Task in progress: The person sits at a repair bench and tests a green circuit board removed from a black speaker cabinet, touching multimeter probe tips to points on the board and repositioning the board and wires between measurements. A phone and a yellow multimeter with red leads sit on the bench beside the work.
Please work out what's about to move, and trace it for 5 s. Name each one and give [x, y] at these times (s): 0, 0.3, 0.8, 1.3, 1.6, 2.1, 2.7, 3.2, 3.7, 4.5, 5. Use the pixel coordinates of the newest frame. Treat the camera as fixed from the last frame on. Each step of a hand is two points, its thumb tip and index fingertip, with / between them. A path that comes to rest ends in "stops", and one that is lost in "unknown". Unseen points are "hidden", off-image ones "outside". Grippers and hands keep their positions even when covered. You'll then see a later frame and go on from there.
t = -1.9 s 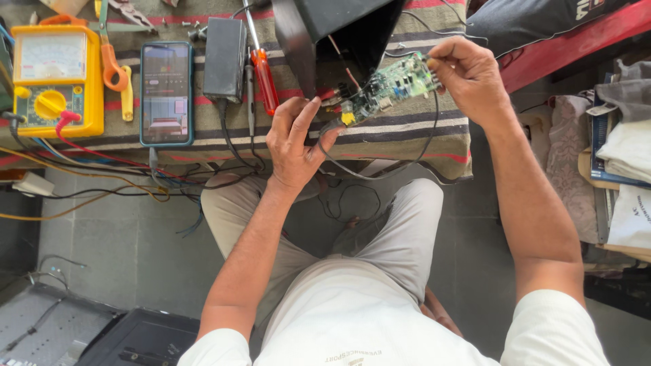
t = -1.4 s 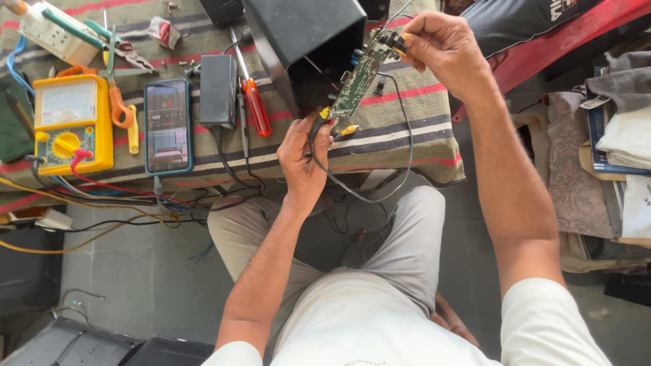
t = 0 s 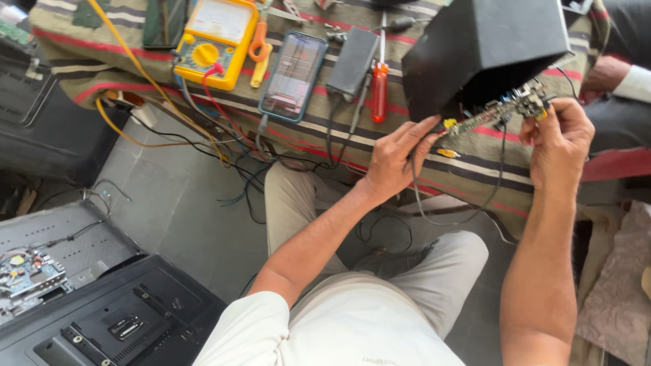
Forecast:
green circuit board: [496, 112] [495, 112] [495, 120] [500, 125] [500, 125] [500, 125] [505, 135] [506, 117] [509, 115] stops
grey corded pen-shaped probe: [360, 102] [360, 102] [363, 90] [357, 102] [424, 183] [497, 208] [504, 200] [513, 185] [505, 158] [502, 152] [501, 149]
black audio cable with yellow and red plugs: [417, 147] [418, 149] [416, 148] [416, 148] [416, 148] [416, 148] [425, 151] [418, 136] [421, 159] stops
left hand: [434, 136]/[436, 114] [427, 147]/[433, 122] [372, 122]/[361, 103] [351, 134]/[351, 114] [408, 216]/[415, 202] [444, 174]/[437, 145] [448, 155]/[452, 139] [445, 136]/[447, 117] [442, 133]/[448, 114] stops
right hand: [547, 103]/[542, 114] [543, 105]/[536, 114] [545, 110]/[534, 111] [582, 164]/[580, 159] [448, 204]/[457, 201] [501, 213]/[517, 198] [518, 199]/[532, 188] [526, 188]/[550, 177] [526, 155]/[540, 142] [518, 149]/[535, 135] [515, 144]/[533, 133]

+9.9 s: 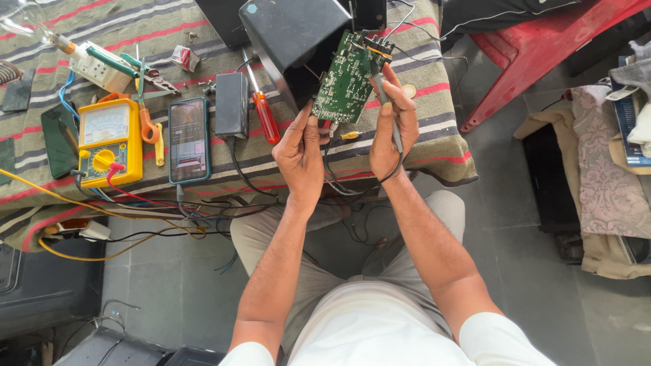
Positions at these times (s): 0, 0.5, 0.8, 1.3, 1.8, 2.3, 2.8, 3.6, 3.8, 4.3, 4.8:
green circuit board: [346, 78] [355, 74] [345, 76] [339, 70] [357, 72] [361, 71] [368, 80] [362, 83] [360, 86] stops
grey corded pen-shaped probe: [389, 110] [404, 117] [433, 93] [432, 62] [412, 71] [409, 51] [413, 56] [405, 72] [404, 71] stops
black audio cable with yellow and red plugs: [327, 153] [316, 146] [310, 142] [306, 141] [309, 138] [313, 140] [320, 139] [319, 147] stops
left hand: [315, 120]/[311, 100] [323, 119]/[320, 106] [319, 117]/[309, 101] [322, 127]/[305, 106] [319, 124]/[311, 115] [325, 125]/[314, 109] [330, 124]/[324, 113] stops
right hand: [388, 106]/[386, 86] [404, 107]/[405, 92] [438, 97]/[437, 81] [434, 53]/[431, 39] [398, 51]/[408, 28] [402, 54]/[402, 23] [413, 82]/[410, 31] [382, 79]/[400, 36] [374, 84]/[397, 35] [395, 74]/[398, 37] [384, 82]/[395, 34]

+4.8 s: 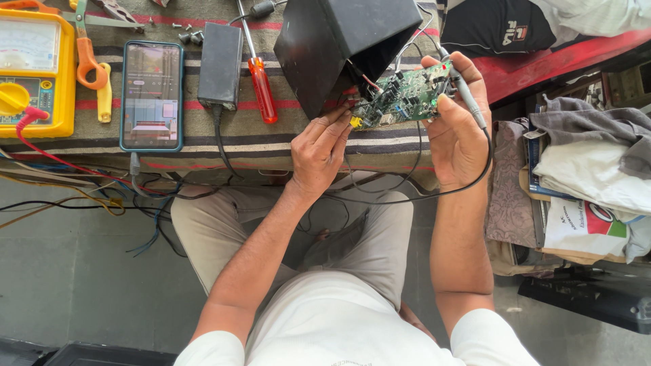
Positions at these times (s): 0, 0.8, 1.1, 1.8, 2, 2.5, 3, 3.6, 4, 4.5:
green circuit board: [402, 96] [400, 95] [395, 100] [400, 105] [403, 102] [401, 99] [396, 104] [394, 111] stops
grey corded pen-shaped probe: [464, 89] [460, 88] [457, 93] [438, 74] [443, 70] [436, 63] [444, 78] [456, 103] [467, 146] [439, 165]
black audio cable with yellow and red plugs: [333, 145] [333, 146] [332, 142] [326, 134] [333, 136] [333, 142] [329, 143] [319, 139] stops
left hand: [347, 125]/[348, 112] [346, 127]/[346, 112] [343, 131]/[340, 114] [321, 131]/[312, 112] [327, 131]/[321, 115] [343, 140]/[341, 134] [344, 141]/[347, 139] [326, 130]/[335, 125] stops
right hand: [447, 101]/[457, 54] [450, 92]/[452, 53] [444, 98]/[446, 59] [443, 96]/[437, 53] [447, 90]/[441, 49] [437, 73]/[431, 39] [432, 76]/[427, 56] [458, 89]/[444, 72] [464, 146]/[449, 133] [424, 139]/[438, 131]

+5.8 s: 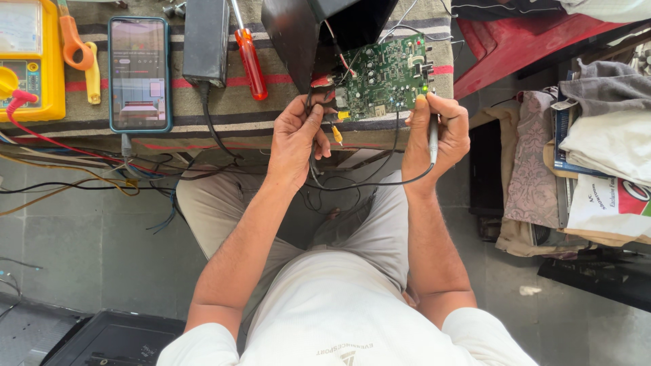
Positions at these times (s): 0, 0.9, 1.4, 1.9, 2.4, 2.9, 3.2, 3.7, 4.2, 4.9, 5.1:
grey corded pen-shaped probe: [433, 132] [434, 138] [466, 94] [460, 89] [460, 91] [462, 102] [459, 105] [452, 101] [448, 101] [459, 109] [459, 114]
black audio cable with yellow and red plugs: [308, 114] [305, 117] [302, 118] [303, 117] [303, 118] [298, 125] [310, 114] stops
left hand: [317, 107]/[327, 101] [326, 116]/[327, 102] [321, 121]/[316, 100] [319, 121]/[317, 101] [320, 123]/[317, 101] [316, 128]/[300, 103] [325, 133]/[316, 115] [331, 125]/[323, 110] [323, 122]/[321, 116] stops
right hand: [419, 101]/[427, 101] [425, 110]/[436, 90] [432, 75]/[438, 63] [422, 75]/[425, 68] [422, 73]/[429, 69] [456, 78]/[441, 59] [449, 81]/[432, 61] [436, 78]/[425, 59] [430, 80]/[422, 62] [438, 82]/[431, 82] [435, 89]/[430, 89]

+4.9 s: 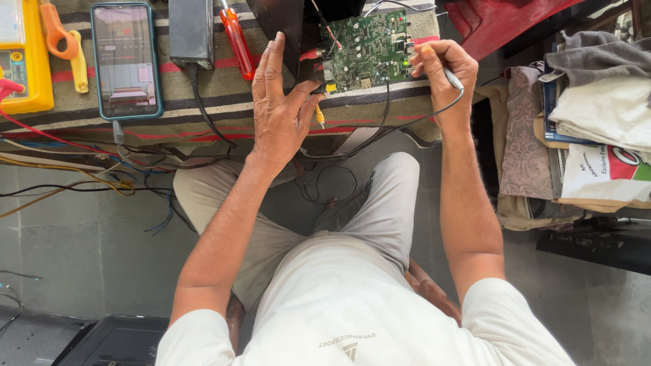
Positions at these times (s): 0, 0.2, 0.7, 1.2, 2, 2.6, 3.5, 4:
grey corded pen-shaped probe: [448, 73] [448, 78] [437, 80] [435, 81] [438, 80] [439, 79] [434, 109] [450, 56]
right hand: [425, 47]/[418, 49] [423, 55]/[418, 56] [411, 63]/[414, 67] [412, 59]/[413, 69] [410, 65]/[412, 67] [414, 57]/[412, 61] [423, 92]/[438, 81] [434, 31]/[430, 25]

